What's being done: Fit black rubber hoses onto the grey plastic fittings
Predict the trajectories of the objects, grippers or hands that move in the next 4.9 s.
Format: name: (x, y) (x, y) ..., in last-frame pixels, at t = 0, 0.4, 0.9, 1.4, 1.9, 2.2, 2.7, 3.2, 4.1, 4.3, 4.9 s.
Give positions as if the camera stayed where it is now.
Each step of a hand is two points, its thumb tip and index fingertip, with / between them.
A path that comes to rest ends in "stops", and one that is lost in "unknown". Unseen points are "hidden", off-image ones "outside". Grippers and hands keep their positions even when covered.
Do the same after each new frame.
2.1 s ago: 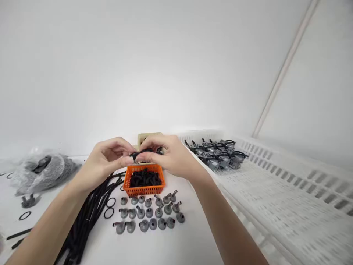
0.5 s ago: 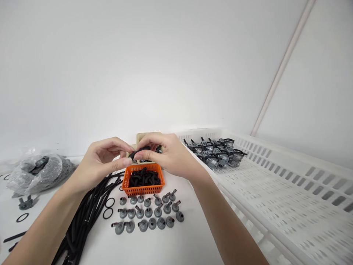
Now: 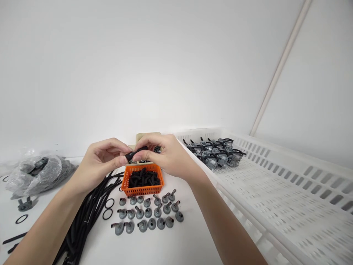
left hand: (130, 157)/(128, 153) (129, 158)/(127, 157) (131, 157)/(129, 154) (135, 165)/(133, 151) (135, 164)/(133, 150) (135, 163)/(131, 150) (132, 158)/(133, 148) (129, 153)/(133, 145) (128, 152)/(128, 143) (129, 150)/(125, 150) (129, 149)/(124, 151)

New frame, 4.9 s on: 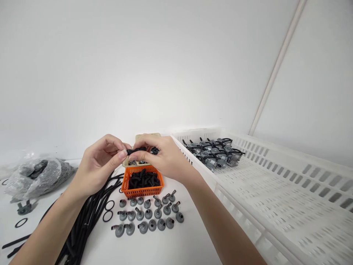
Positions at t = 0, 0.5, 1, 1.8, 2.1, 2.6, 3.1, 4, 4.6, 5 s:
left hand: (127, 151)/(123, 153) (126, 153)/(122, 153) (127, 154)/(124, 154) (125, 154)/(123, 155) (126, 155)/(125, 153) (127, 156)/(125, 154) (130, 154)/(127, 155) (129, 148)/(131, 147) (129, 149)/(131, 142) (128, 152)/(131, 142)

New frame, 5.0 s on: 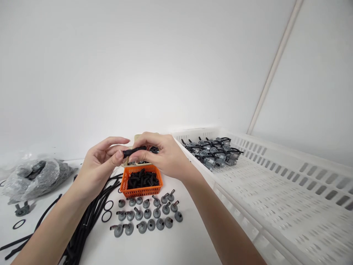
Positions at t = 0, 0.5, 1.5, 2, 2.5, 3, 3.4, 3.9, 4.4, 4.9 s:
short curved black rubber hose: (135, 149) (137, 145) (131, 143) (130, 148) (125, 147) (126, 142) (125, 136) (126, 139) (130, 133) (122, 132)
left hand: (125, 152)/(129, 142) (129, 149)/(126, 139) (125, 146)/(117, 136) (125, 150)/(119, 137) (122, 146)/(116, 136) (122, 142)/(123, 137) (124, 146)/(121, 134) (124, 148)/(121, 132) (118, 144)/(115, 134) (111, 141)/(107, 135)
right hand: (128, 152)/(133, 155) (134, 153)/(135, 148) (136, 144)/(134, 143) (143, 144)/(138, 146) (133, 150)/(138, 156) (123, 155)/(131, 154) (125, 152)/(123, 145) (135, 144)/(129, 137) (138, 141)/(135, 135) (130, 143)/(131, 130)

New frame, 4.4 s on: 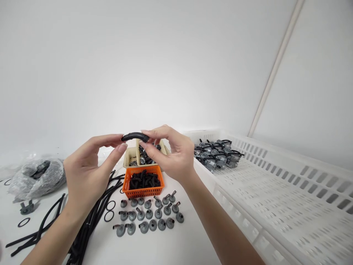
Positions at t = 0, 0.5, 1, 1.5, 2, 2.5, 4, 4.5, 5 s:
short curved black rubber hose: (135, 135) (128, 134) (130, 134) (131, 132) (133, 129) (138, 126) (127, 137) stops
left hand: (123, 146)/(121, 137) (117, 142)/(114, 137) (119, 144)/(115, 138) (115, 142)/(113, 135) (126, 150)/(120, 131) (132, 159)/(126, 132) (118, 146)/(117, 136) (119, 146)/(120, 136) (122, 149)/(121, 139)
right hand: (143, 143)/(140, 137) (136, 145)/(136, 132) (141, 140)/(140, 134) (141, 141)/(141, 136) (142, 140)/(142, 133) (149, 136)/(149, 128) (139, 143)/(136, 134) (139, 144)/(132, 139) (138, 145)/(133, 139)

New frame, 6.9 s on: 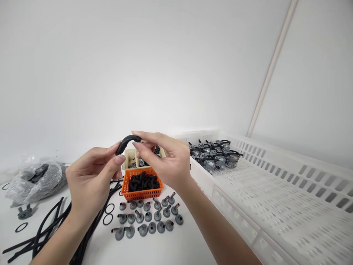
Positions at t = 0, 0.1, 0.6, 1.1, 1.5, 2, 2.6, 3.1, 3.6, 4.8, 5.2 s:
short curved black rubber hose: (127, 140) (127, 140) (123, 139) (121, 140) (122, 139) (121, 139) (120, 141) (121, 143) (122, 147) (121, 155) (119, 152)
left hand: (124, 155)/(120, 148) (123, 155)/(121, 148) (115, 149)/(114, 140) (111, 146)/(111, 136) (116, 150)/(109, 139) (113, 149)/(109, 143) (109, 150)/(107, 146) (107, 148)/(107, 147) (105, 149)/(107, 151) (105, 146)/(110, 161) (104, 140)/(109, 162)
right hand: (136, 143)/(129, 133) (136, 143)/(130, 134) (133, 147)/(126, 137) (132, 148)/(126, 142) (135, 145)/(130, 138) (135, 145)/(131, 137) (132, 147)/(129, 141) (131, 148)/(130, 144) (132, 148)/(131, 147) (136, 147)/(127, 144) (130, 155)/(121, 147)

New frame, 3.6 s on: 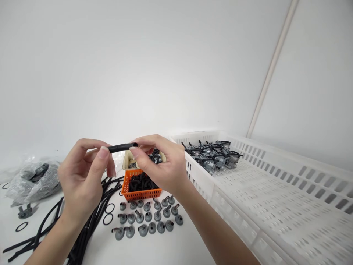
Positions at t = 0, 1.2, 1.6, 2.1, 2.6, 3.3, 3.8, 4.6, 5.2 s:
short curved black rubber hose: (122, 147) (121, 155) (119, 152) (130, 140) (133, 141) (129, 151) (126, 151) (143, 137) (129, 146)
left hand: (105, 149)/(108, 151) (105, 146)/(110, 161) (104, 141)/(109, 162) (107, 141)/(116, 154) (125, 151)/(124, 147) (128, 158)/(128, 150) (127, 158)/(129, 151) (128, 156)/(124, 145) (125, 158)/(125, 146)
right hand: (132, 149)/(131, 148) (136, 147)/(127, 145) (130, 156)/(121, 147) (135, 145)/(135, 142) (134, 145)/(138, 142) (122, 155)/(133, 153) (125, 155)/(129, 150) (149, 134)/(150, 131) (131, 138)/(132, 142)

